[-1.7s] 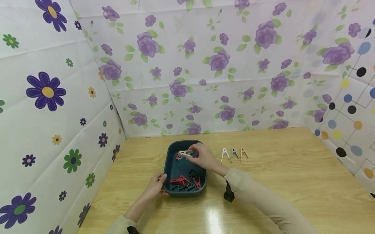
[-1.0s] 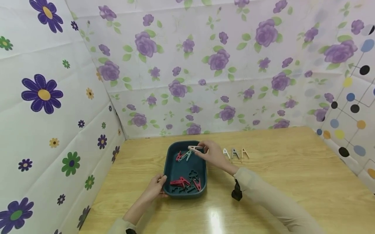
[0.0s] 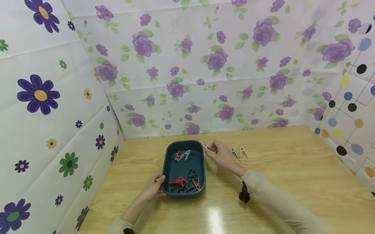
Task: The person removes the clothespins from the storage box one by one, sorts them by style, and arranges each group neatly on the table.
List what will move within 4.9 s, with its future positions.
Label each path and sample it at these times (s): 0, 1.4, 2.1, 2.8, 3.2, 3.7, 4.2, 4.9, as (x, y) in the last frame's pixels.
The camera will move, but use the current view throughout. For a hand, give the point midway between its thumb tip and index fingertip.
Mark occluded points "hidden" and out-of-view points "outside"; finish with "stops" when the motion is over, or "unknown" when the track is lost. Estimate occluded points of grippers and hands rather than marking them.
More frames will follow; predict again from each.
pale pink clothespin: (208, 148) (226, 150) (240, 148) (247, 147) (251, 150) stops
right hand: (205, 150) (224, 151) (234, 149) (243, 150) (247, 153) stops

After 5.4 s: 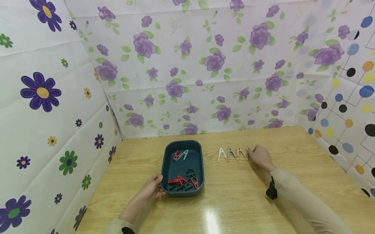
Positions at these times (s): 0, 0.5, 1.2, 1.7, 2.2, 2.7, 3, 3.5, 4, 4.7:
right hand: (247, 152) (244, 146) (235, 146) (228, 145) (220, 146) (213, 146) (207, 146) (199, 146) (193, 147) (182, 155)

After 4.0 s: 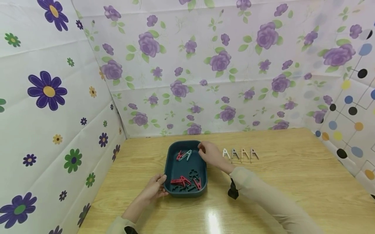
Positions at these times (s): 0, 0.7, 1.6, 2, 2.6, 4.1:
teal clothespin: (187, 155) (186, 155) (186, 160) (187, 160) (186, 161) (192, 144)
right hand: (196, 148) (185, 155) (188, 164) (186, 161) (187, 163) (191, 145)

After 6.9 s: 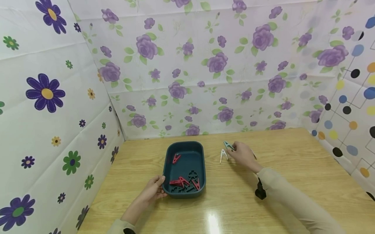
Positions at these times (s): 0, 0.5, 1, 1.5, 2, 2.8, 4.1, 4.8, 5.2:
teal clothespin: (229, 146) (231, 147) (237, 147) (246, 146) (253, 147) (260, 151) stops
right hand: (226, 150) (229, 151) (234, 151) (242, 150) (249, 151) (256, 154) stops

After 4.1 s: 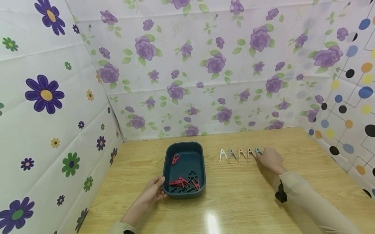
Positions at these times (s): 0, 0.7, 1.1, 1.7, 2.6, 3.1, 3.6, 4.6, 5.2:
right hand: (256, 155) (258, 155) (257, 153) (246, 148) (230, 152) (221, 154) (213, 156) (188, 165) (182, 183)

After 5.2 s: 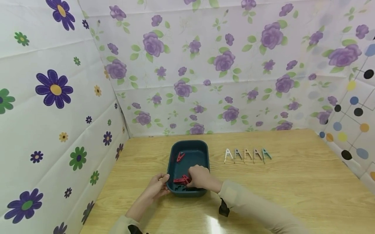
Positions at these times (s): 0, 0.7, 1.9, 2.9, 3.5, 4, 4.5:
red clothespin: (186, 179) (188, 167) (203, 155) (213, 154) (220, 158) (224, 166) (231, 170)
right hand: (186, 182) (189, 167) (202, 158) (211, 157) (218, 161) (222, 170) (230, 175)

